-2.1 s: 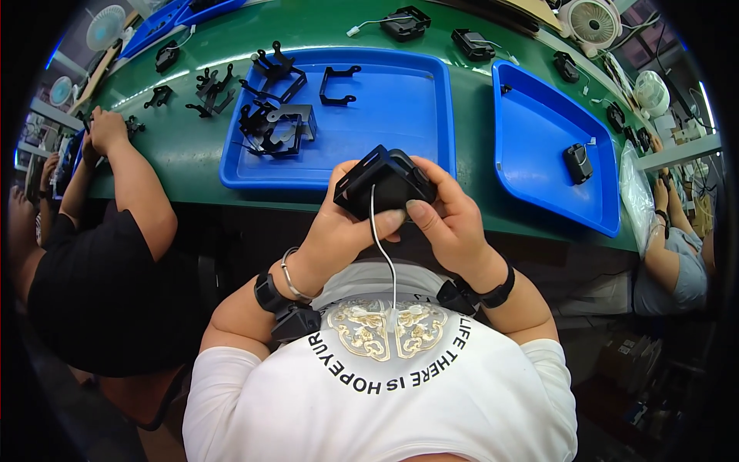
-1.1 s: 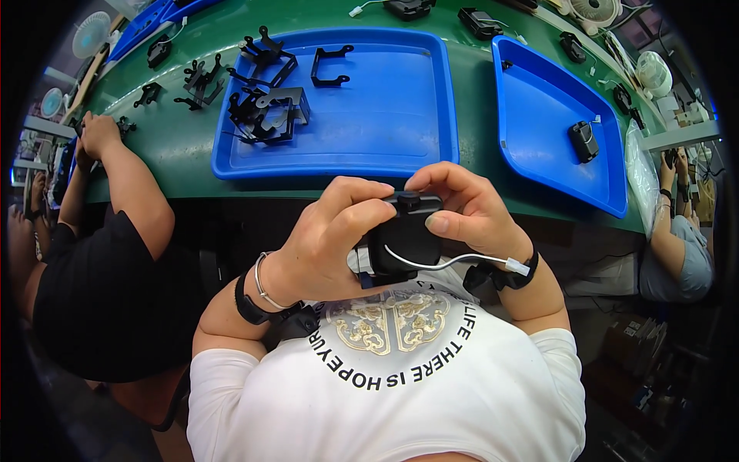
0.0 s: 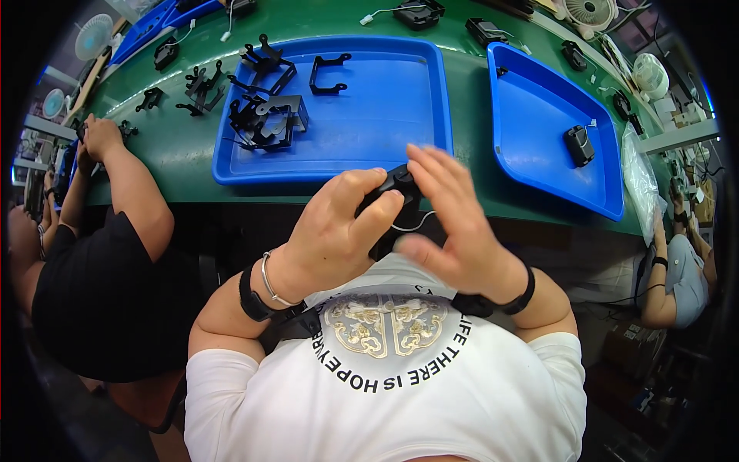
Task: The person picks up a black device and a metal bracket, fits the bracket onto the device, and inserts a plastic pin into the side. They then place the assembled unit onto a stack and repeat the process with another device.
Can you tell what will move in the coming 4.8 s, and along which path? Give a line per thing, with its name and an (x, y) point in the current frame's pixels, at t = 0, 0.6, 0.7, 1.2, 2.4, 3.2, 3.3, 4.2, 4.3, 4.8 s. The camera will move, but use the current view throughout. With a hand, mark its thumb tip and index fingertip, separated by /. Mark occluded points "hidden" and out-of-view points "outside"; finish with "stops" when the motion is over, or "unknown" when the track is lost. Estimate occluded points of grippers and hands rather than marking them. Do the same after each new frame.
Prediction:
black device with metal bracket and white cable: (396, 208) (400, 205) (407, 220) (396, 167) (384, 193) (379, 189) (383, 192) (382, 195) (380, 191) (395, 208)
left hand: (383, 233)/(395, 202) (375, 231)/(401, 208) (380, 244)/(410, 222) (371, 194)/(372, 138) (359, 172)/(372, 161) (363, 190)/(360, 164) (369, 196)/(363, 167) (374, 194)/(364, 166) (371, 191)/(361, 163) (390, 214)/(377, 181)
right hand: (406, 242)/(424, 157) (451, 239)/(453, 163) (441, 226)/(429, 183) (439, 179)/(430, 143) (427, 189)/(416, 161) (424, 192)/(419, 168) (427, 194)/(423, 167) (419, 201)/(426, 188) (422, 200)/(428, 190) (421, 199)/(414, 204)

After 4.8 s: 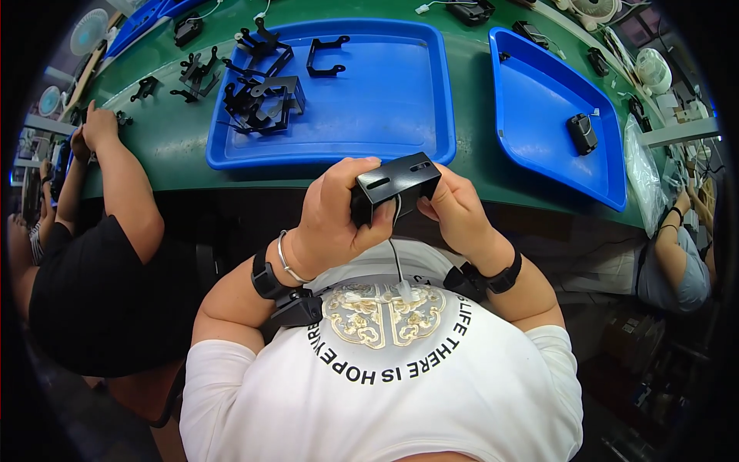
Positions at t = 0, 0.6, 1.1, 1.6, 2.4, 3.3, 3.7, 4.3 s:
black device with metal bracket and white cable: (394, 191) (389, 185) (381, 180) (392, 193) (384, 197) (382, 193) (385, 196) (390, 191)
left hand: (388, 196)/(375, 160) (385, 196)/(368, 160) (370, 186)/(365, 159) (379, 199)/(371, 168) (377, 202)/(367, 171) (378, 197)/(363, 165) (379, 198)/(372, 169) (361, 163)/(381, 161)
right hand: (421, 182)/(414, 188) (421, 179)/(419, 190) (422, 182)/(415, 189) (435, 176)/(412, 151) (424, 186)/(406, 156) (424, 182)/(404, 156) (426, 181)/(406, 157) (428, 194)/(412, 155)

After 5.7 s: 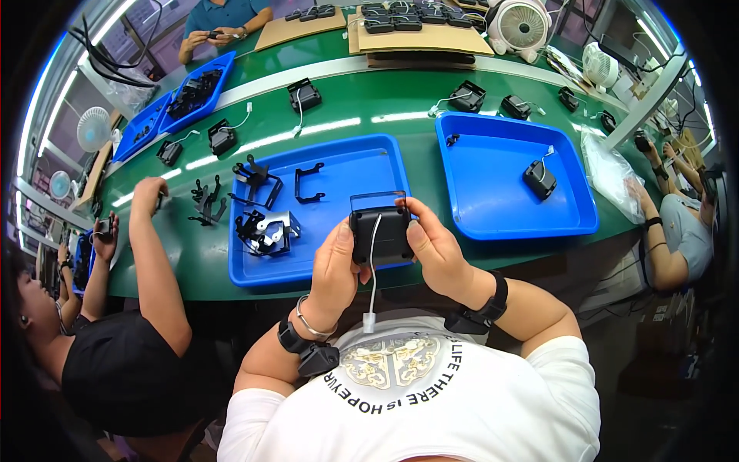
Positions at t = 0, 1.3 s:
black device with metal bracket and white cable: (380, 230) (408, 98)
left hand: (341, 226)/(369, 216) (377, 279)/(380, 253)
right hand: (410, 227)/(399, 201) (411, 94)/(421, 95)

